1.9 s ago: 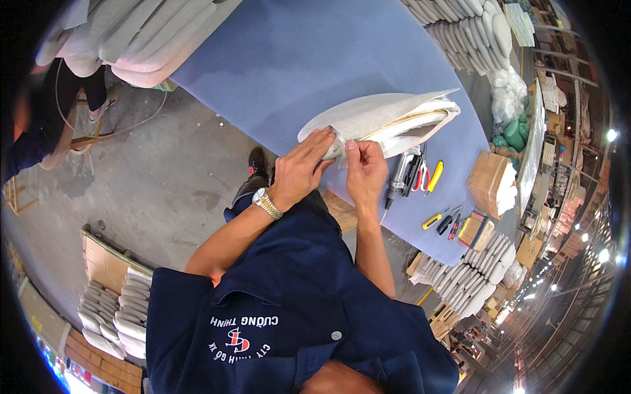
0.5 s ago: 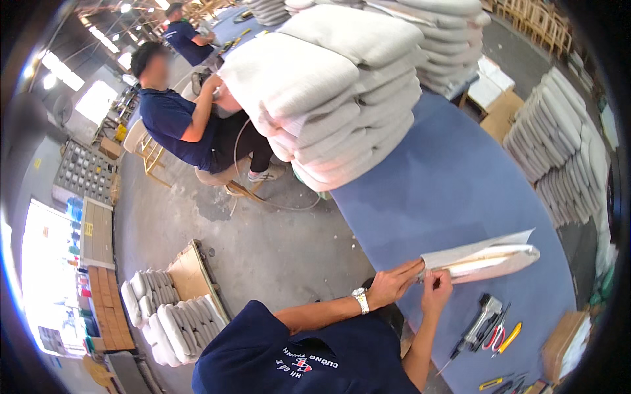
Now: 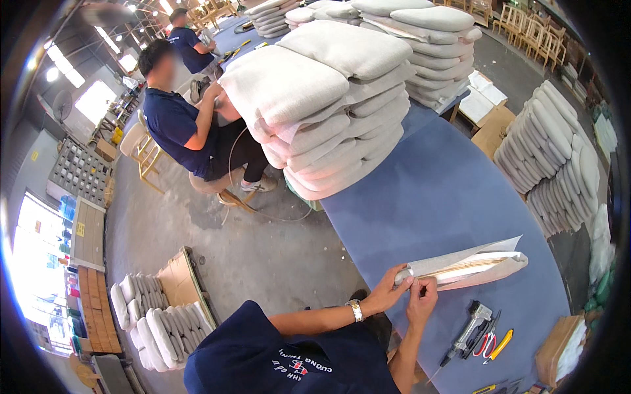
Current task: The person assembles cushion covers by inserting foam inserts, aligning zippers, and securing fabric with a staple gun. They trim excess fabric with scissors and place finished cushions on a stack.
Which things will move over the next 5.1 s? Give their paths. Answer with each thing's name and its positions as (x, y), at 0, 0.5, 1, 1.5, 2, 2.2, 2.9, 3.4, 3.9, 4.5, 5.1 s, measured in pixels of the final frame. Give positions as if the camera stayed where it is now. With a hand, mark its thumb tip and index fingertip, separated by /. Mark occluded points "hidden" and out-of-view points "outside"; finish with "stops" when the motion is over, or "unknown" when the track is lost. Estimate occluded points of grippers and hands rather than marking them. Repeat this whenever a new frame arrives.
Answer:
light grey fabric-covered cushion: (463, 266) (464, 267) (466, 270) (463, 276) (459, 276) (461, 277) (458, 279) stops
silver pneumatic staple gun: (470, 330) (470, 330) (470, 330) (470, 330) (473, 326) (476, 327) (429, 327) (421, 321) (415, 326) (418, 312) (416, 313)
left hand: (408, 279)/(406, 264) (408, 280)/(406, 262) (410, 282)/(409, 262) (412, 286)/(408, 264) (412, 287)/(408, 266) (413, 288)/(409, 266) (412, 297)/(415, 272) (401, 302)/(417, 271) (397, 308)/(416, 274) (400, 294)/(409, 270) (402, 291)/(412, 274)
right hand: (414, 279)/(417, 286) (412, 284)/(414, 287) (413, 287)/(416, 291) (453, 307)/(455, 306) (466, 332)/(483, 326) (467, 329)/(487, 323) (411, 333)/(416, 329) (407, 328)/(414, 322) (400, 337)/(411, 323) (404, 318)/(413, 312) (401, 319)/(409, 312)

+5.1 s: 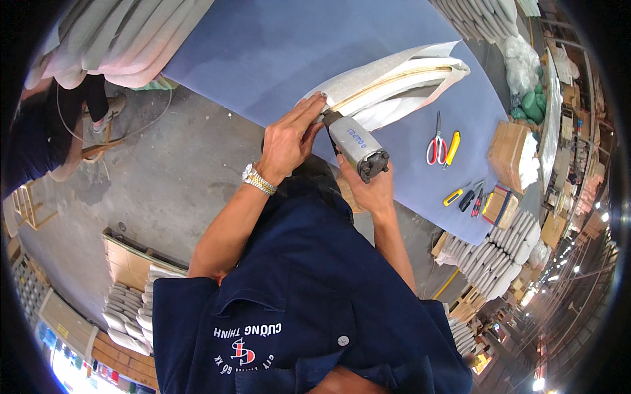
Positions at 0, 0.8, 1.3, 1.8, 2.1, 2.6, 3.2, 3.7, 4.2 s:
light grey fabric-covered cushion: (386, 86) (385, 91) (392, 100) (419, 78) (437, 64) (469, 70) (457, 67) (441, 62) (432, 63)
silver pneumatic staple gun: (355, 146) (354, 152) (397, 168) (397, 152) stops
red and white handled scissors: (437, 144) (437, 144) (437, 144) (437, 144) (437, 144) (439, 128) (478, 115) (467, 97) (464, 96)
left hand: (321, 124)/(324, 98) (318, 131)/(322, 103) (327, 128)/(327, 100) (336, 20)/outside (403, 17)/outside (460, 45)/(493, 20) (434, 36)/outside (410, 28)/outside (395, 40)/(434, 8)
right hand: (338, 159)/(344, 146) (340, 169)/(348, 151) (392, 178)/(401, 158) (414, 149)/(424, 140) (423, 147)/(434, 138) (439, 128)/(442, 120) (483, 149)/(448, 109) (466, 117)/(436, 96) (468, 120)/(432, 95)

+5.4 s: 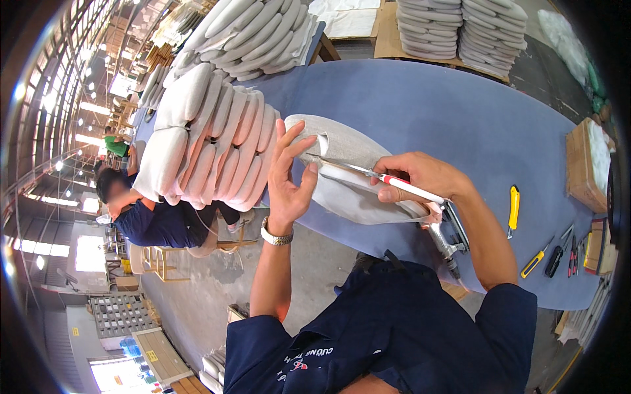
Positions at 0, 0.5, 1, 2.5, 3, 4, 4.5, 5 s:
light grey fabric-covered cushion: (350, 169) (350, 167) (350, 167) (338, 210) (339, 195) (333, 213) stops
red and white handled scissors: (383, 177) (378, 173) (378, 176) (485, 215) stops
left hand: (312, 168)/(315, 142) (313, 167)/(317, 140) (316, 168)/(322, 141) (289, 215)/(289, 213) (320, 231)/(322, 227) (337, 314)/(336, 302) (337, 343)/(337, 331) (327, 352)/(326, 343)
right hand: (375, 201)/(377, 187) (367, 196)/(373, 185) (366, 202)/(372, 184) (415, 202)/(423, 179) (400, 158)/(402, 142) (334, 318)/(335, 314) (338, 348)/(340, 343) (432, 329)/(433, 331)

